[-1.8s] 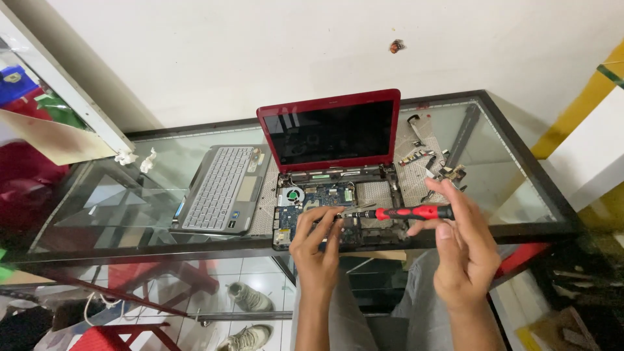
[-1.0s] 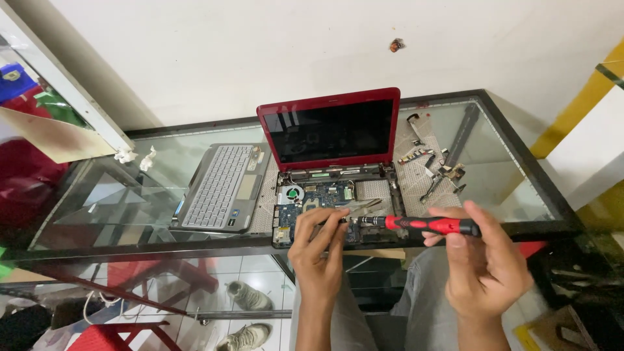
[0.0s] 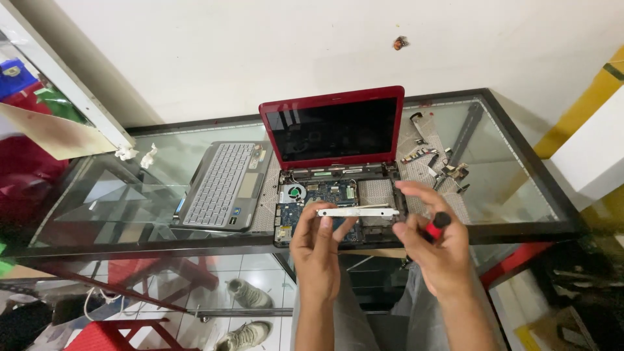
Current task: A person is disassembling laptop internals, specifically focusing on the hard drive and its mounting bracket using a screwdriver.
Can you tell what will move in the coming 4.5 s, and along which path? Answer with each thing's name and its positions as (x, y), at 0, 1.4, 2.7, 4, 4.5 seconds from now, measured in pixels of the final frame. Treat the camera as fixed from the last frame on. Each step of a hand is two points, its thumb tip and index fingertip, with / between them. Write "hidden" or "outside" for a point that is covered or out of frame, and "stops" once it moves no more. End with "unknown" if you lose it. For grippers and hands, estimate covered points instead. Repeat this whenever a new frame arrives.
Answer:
red and black screwdriver: (434, 230) (422, 233) (416, 236) (422, 244) (414, 243)
hard drive in silver mounting bracket: (357, 212) (394, 204) (399, 198) (386, 219) (379, 217)
left hand: (328, 219)/(330, 209) (321, 215)/(319, 204) (261, 195)/(257, 195) (382, 223)/(380, 217) (371, 223)/(373, 217)
right hand: (398, 228)/(401, 194) (417, 201)/(412, 192) (422, 199)/(417, 192) (391, 222)/(384, 213) (385, 219)/(378, 212)

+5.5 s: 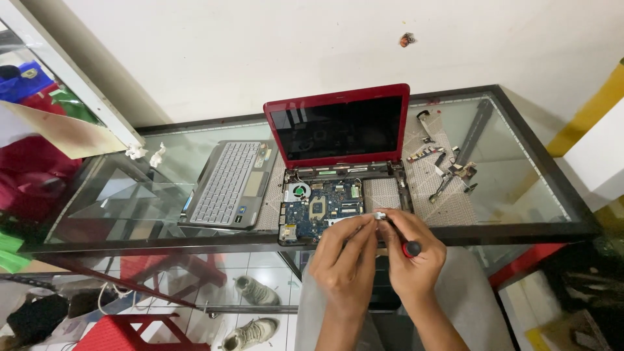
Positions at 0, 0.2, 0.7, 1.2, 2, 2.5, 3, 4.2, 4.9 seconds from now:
red and black screwdriver: (409, 250) (411, 251) (408, 247) (410, 215) (419, 224) (420, 228) (446, 218) stops
hard drive in silver mounting bracket: (378, 217) (379, 217) (378, 211) (380, 201) (386, 205) (365, 216) (351, 223) (349, 230) (353, 232)
left hand: (374, 226)/(373, 222) (375, 225)/(375, 220) (376, 220)/(378, 217) (375, 199)/(380, 193) (382, 208)/(386, 194) (372, 239)/(349, 202) (347, 234)/(340, 222) (343, 237)/(345, 226) (346, 242)/(351, 230)
right hand: (384, 223)/(382, 210) (384, 224)/(387, 210) (384, 221)/(385, 206) (385, 202)/(388, 191) (388, 209)/(389, 198) (390, 209)/(388, 198) (453, 213)/(448, 206) (476, 220)/(459, 214) (460, 221)/(448, 216)

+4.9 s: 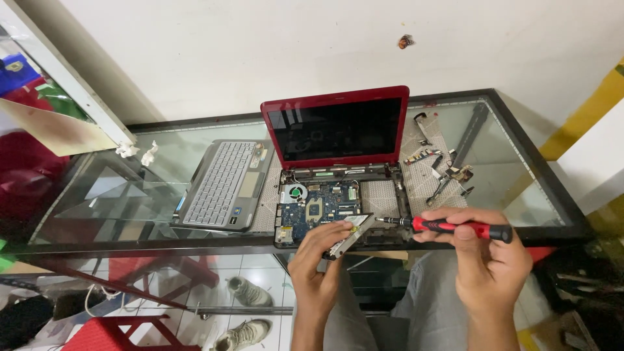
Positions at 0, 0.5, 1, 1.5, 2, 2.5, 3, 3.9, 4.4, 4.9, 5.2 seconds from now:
red and black screwdriver: (445, 227) (447, 228) (442, 219) (437, 216) (435, 213) (436, 216) (435, 215) (440, 215) (435, 211) (432, 212) (432, 218)
left hand: (345, 246)/(350, 234) (340, 260)/(355, 240) (339, 256)/(355, 238) (340, 256)/(354, 237) (339, 249)/(349, 236) (339, 248)/(350, 236) (340, 249)/(348, 236) (342, 251)/(352, 236) (343, 248)/(352, 235) (339, 251)/(350, 238) (338, 255)/(350, 239)
right hand: (462, 227)/(449, 221) (463, 222)/(493, 204) (476, 220)/(495, 183) (473, 217)/(487, 191) (482, 218)/(488, 186) (479, 215)/(488, 193) (480, 220)/(486, 193) (458, 213)/(471, 191) (481, 219)/(494, 177) (478, 218)/(486, 180) (464, 217)/(471, 200)

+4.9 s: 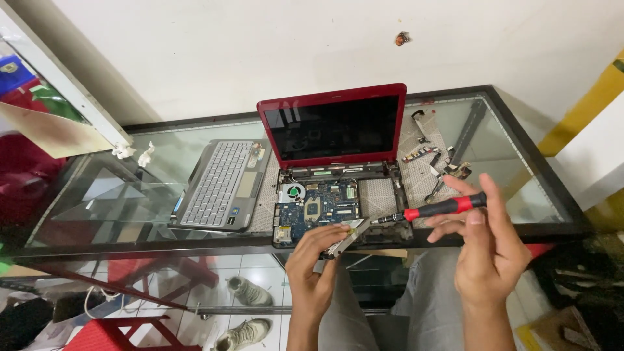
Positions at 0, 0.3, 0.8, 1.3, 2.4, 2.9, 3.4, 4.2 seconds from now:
red and black screwdriver: (430, 210) (430, 216) (431, 210) (426, 211) (438, 214) (433, 212) (426, 212) (468, 205)
right hand: (476, 215)/(484, 177) (462, 214)/(469, 197) (487, 214)/(483, 181) (474, 213)/(474, 184) (467, 210)/(505, 183) (476, 208)/(480, 189) (463, 213)/(472, 184) (523, 200)/(522, 187)

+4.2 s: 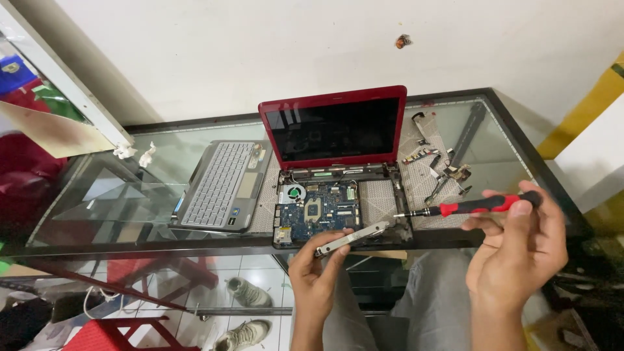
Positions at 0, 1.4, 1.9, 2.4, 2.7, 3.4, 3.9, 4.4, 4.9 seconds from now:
red and black screwdriver: (468, 207) (419, 257) (416, 237) (399, 244) (394, 242) (408, 252) (409, 252) (413, 252) (414, 250)
hard drive in silver mounting bracket: (353, 238) (350, 247) (361, 242) (342, 233) (344, 229) (370, 211) (371, 211) (373, 212) (368, 215)
left hand: (346, 247)/(345, 236) (342, 247)/(340, 244) (359, 259)/(320, 202) (340, 244)/(303, 206) (339, 233)/(309, 205) (251, 208)/(253, 206) (260, 207)/(257, 209) (343, 253)/(343, 250) (335, 235)/(334, 232)
right hand: (523, 203)/(521, 189) (382, 246)/(377, 231) (384, 225)/(381, 224) (375, 244)/(355, 221) (367, 240)/(358, 223) (392, 218)/(369, 212) (396, 218)/(375, 210) (397, 221)/(381, 203) (392, 227)/(379, 204)

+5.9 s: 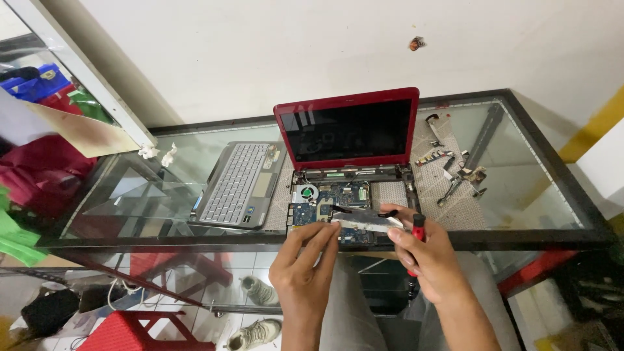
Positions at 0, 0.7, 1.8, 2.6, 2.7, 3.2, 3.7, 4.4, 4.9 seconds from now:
red and black screwdriver: (416, 250) (417, 240) (412, 244) (409, 246) (409, 247) (409, 247) (411, 245) (421, 237) (424, 242)
hard drive in silver mounting bracket: (367, 219) (362, 222) (358, 219) (354, 225) (353, 225) (352, 227) (354, 227) (369, 217) (383, 210)
left hand: (337, 232)/(337, 225) (331, 229)/(327, 224) (323, 225)/(324, 219) (320, 231)/(320, 229) (321, 232)/(320, 229) (315, 234)/(312, 233) (320, 233)/(311, 227) (333, 223)/(339, 210) (345, 205)/(362, 193)
right hand: (389, 232)/(380, 209) (383, 236)/(384, 210) (374, 238)/(384, 210) (373, 242)/(382, 212) (372, 243)/(381, 212) (372, 244)/(379, 214) (375, 243)/(379, 214) (388, 230)/(390, 208) (398, 212)/(398, 220)

